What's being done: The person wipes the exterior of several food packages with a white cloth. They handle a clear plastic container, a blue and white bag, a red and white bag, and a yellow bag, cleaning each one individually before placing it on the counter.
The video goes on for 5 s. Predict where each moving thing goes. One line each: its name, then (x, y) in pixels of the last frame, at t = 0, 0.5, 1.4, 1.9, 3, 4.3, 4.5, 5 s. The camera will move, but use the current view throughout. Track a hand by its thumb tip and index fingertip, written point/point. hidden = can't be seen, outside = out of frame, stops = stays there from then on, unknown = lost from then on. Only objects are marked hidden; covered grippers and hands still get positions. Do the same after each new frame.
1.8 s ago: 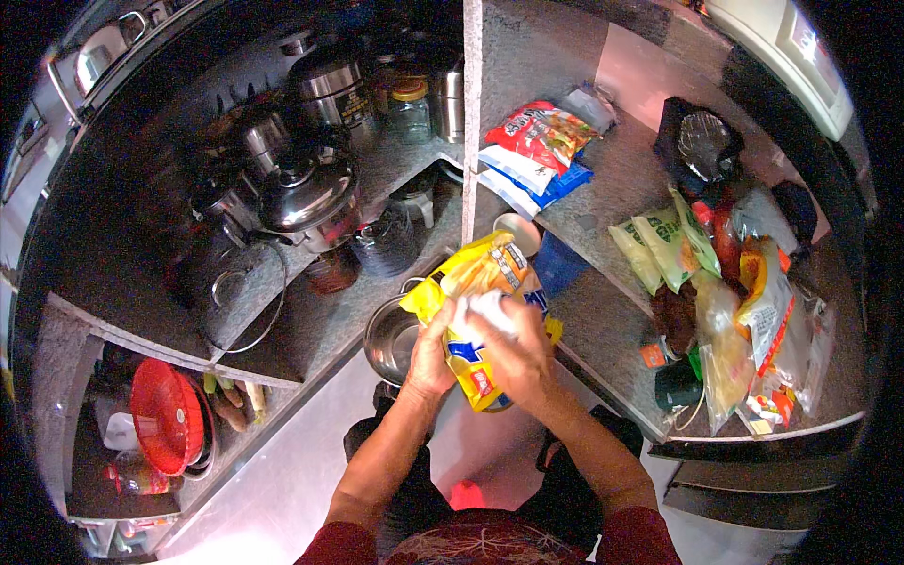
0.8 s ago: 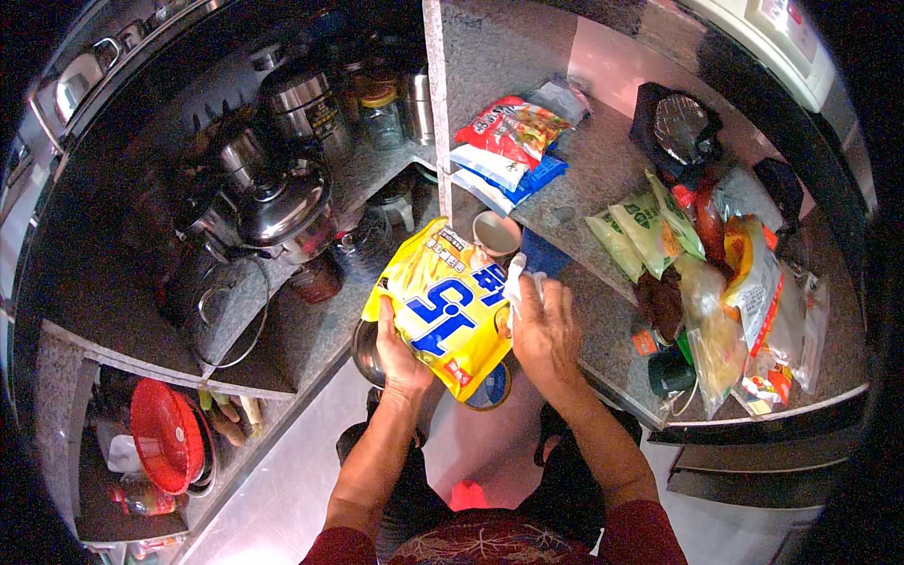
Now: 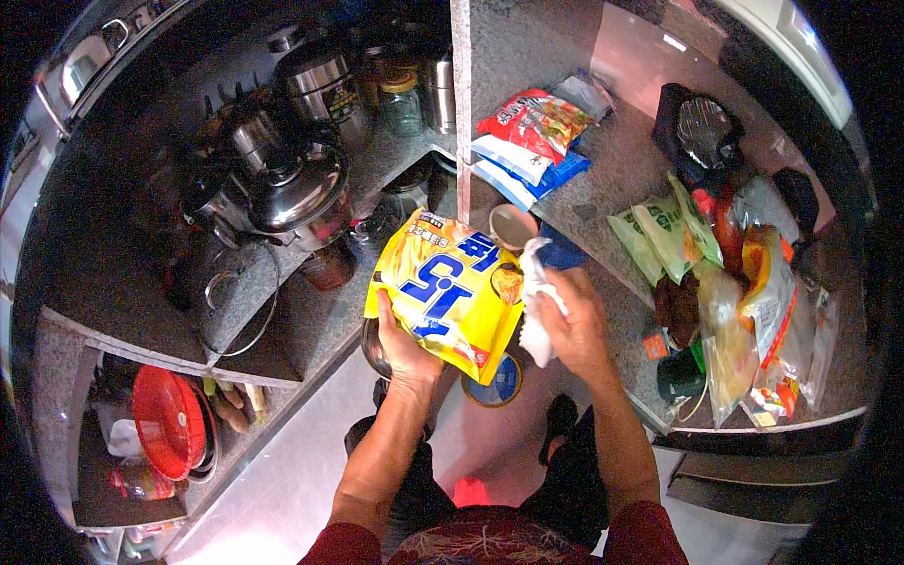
yellow instant noodle packet: (448, 290) (449, 292) (507, 343) (500, 298) (506, 301) (495, 340) (474, 314) (474, 310)
white cloth: (537, 299) (505, 390) (475, 297) (467, 338) (575, 326) (544, 287) (507, 340) (528, 340)
left hand: (382, 289)/(416, 266) (382, 288)/(425, 267) (428, 305)/(492, 293) (406, 294)/(469, 274) (450, 294)/(466, 280) (472, 299)/(505, 306) (446, 288)/(487, 292) (439, 282)/(458, 286)
right hand: (542, 301)/(546, 274) (504, 368)/(491, 338) (484, 319)/(475, 297) (484, 367)/(466, 345) (538, 329)/(542, 284) (538, 318)/(528, 291) (515, 368)/(499, 354) (538, 356)/(531, 344)

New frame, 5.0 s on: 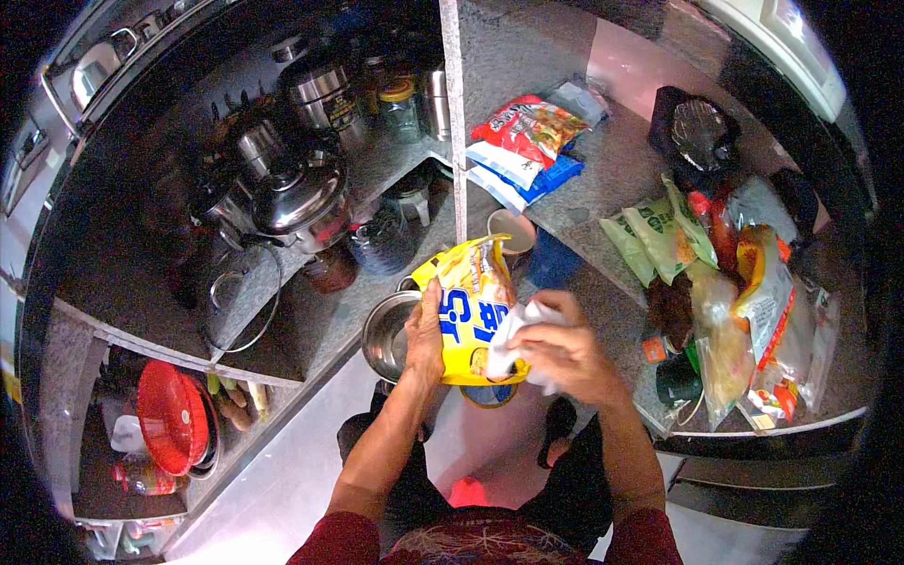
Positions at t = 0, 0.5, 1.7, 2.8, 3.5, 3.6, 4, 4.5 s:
yellow instant noodle packet: (469, 311) (443, 298) (445, 288) (476, 292) (504, 354) (512, 354) (522, 382) (513, 365)
white cloth: (517, 339) (556, 319) (489, 317) (488, 302) (519, 306) (551, 310) (552, 299) (544, 344)
left hand: (434, 283)/(454, 288) (396, 278)/(412, 279) (412, 286)/(419, 277) (471, 310)/(462, 297) (512, 354)/(503, 335) (516, 358)/(510, 338) (517, 390)/(518, 362) (507, 368)/(495, 307)
right hand: (528, 355)/(520, 343) (566, 313)/(576, 282) (499, 341)/(495, 316) (500, 328)/(490, 300) (530, 297)/(527, 279) (556, 284)/(560, 267) (564, 296)/(559, 276) (528, 357)/(526, 339)

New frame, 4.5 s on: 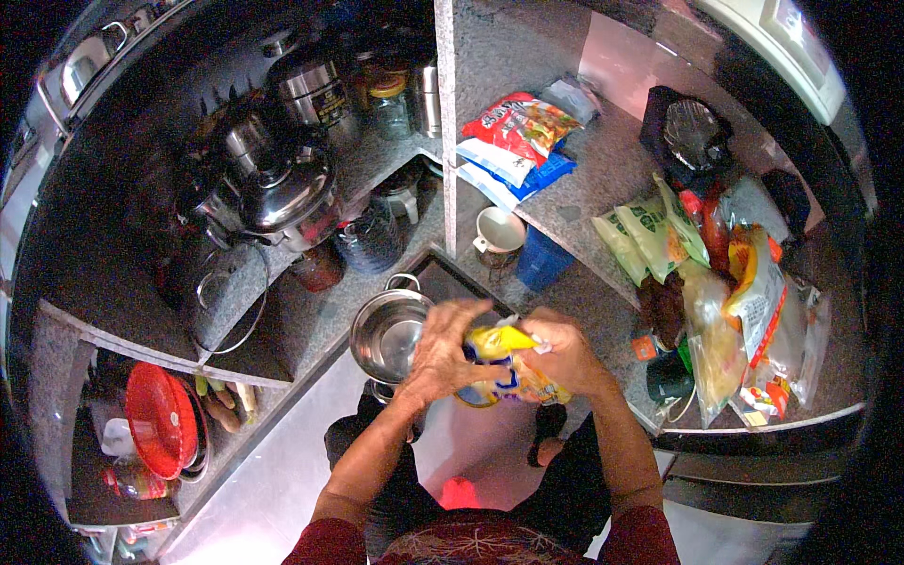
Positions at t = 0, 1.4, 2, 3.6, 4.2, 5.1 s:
yellow instant noodle packet: (506, 364) (508, 333) (477, 352) (435, 298) (439, 289) (445, 283)
white cloth: (537, 343) (427, 341) (488, 300) (519, 300) (472, 359) (452, 372)
left hand: (500, 367)/(488, 306) (466, 379)/(471, 332) (467, 380)/(486, 346) (406, 322)/(423, 277) (416, 314)/(435, 281) (386, 295)/(432, 271)
right hand: (521, 356)/(519, 338) (457, 364)/(441, 337) (504, 315)/(492, 285) (524, 313)/(534, 277) (488, 363)/(468, 335) (474, 393)/(452, 379)

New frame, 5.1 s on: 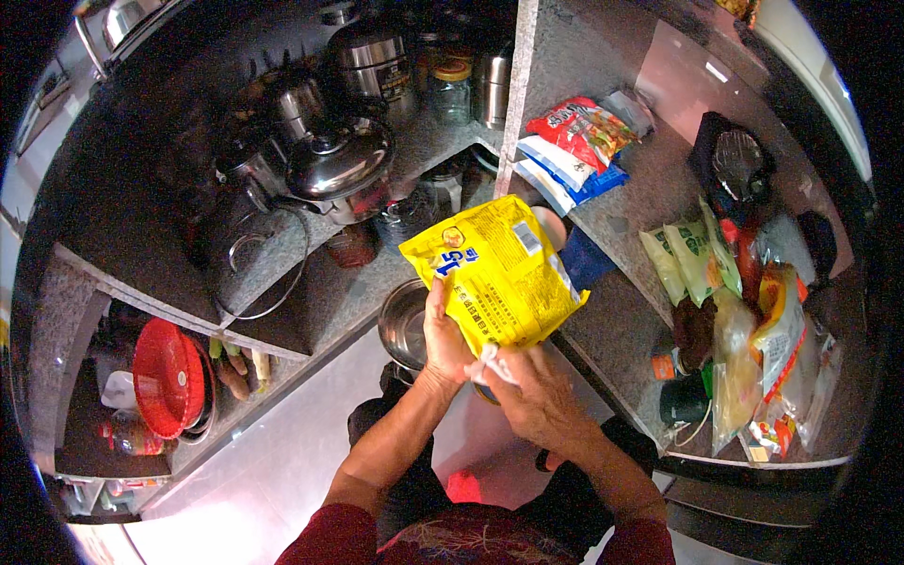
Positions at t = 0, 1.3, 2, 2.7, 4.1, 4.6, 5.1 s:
yellow instant noodle packet: (494, 275) (554, 350) (528, 303) (512, 341) (507, 341) (508, 340) (494, 312)
white cloth: (489, 366) (524, 296) (512, 304) (610, 340) (641, 309) (591, 306) (555, 308)
left hand: (434, 280)/(482, 262) (531, 387)/(543, 357) (509, 360)/(518, 317) (461, 374)/(495, 333) (476, 374)/(487, 336) (479, 371)/(491, 335) (467, 347)/(478, 306)
right hand: (508, 390)/(488, 373) (535, 326)/(530, 293) (532, 333)/(524, 302) (605, 313)/(593, 287) (666, 274)/(666, 255) (597, 285)/(599, 267) (555, 308)/(555, 279)

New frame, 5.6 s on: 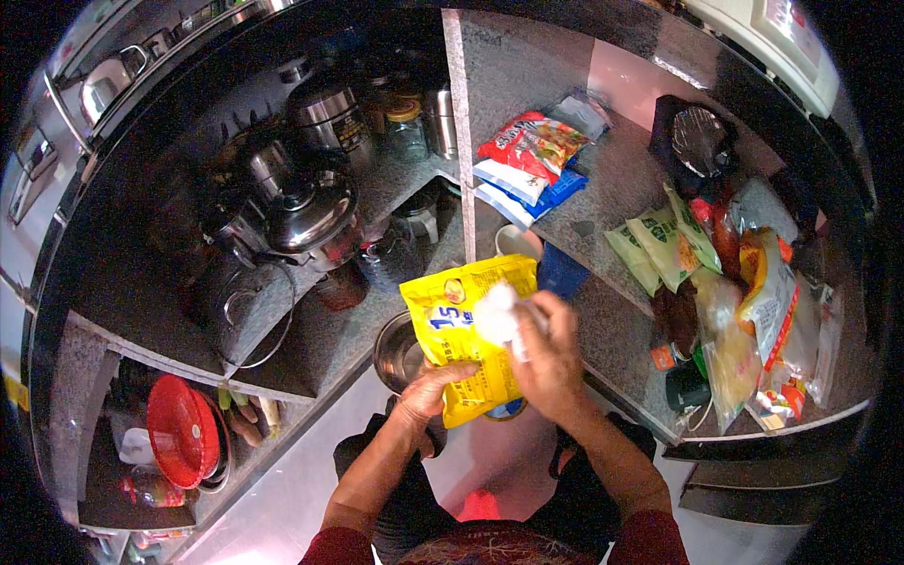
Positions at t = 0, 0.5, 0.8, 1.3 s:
yellow instant noodle packet: (473, 333) (512, 352) (514, 377) (518, 387)
white cloth: (499, 315) (449, 341) (511, 295) (520, 303)
left hand: (474, 368)/(473, 335) (495, 387)/(495, 357) (502, 413)/(515, 386) (498, 421)/(511, 396)
right hand: (519, 344)/(524, 304) (467, 357)/(453, 336) (515, 311)/(519, 287) (528, 315)/(527, 295)

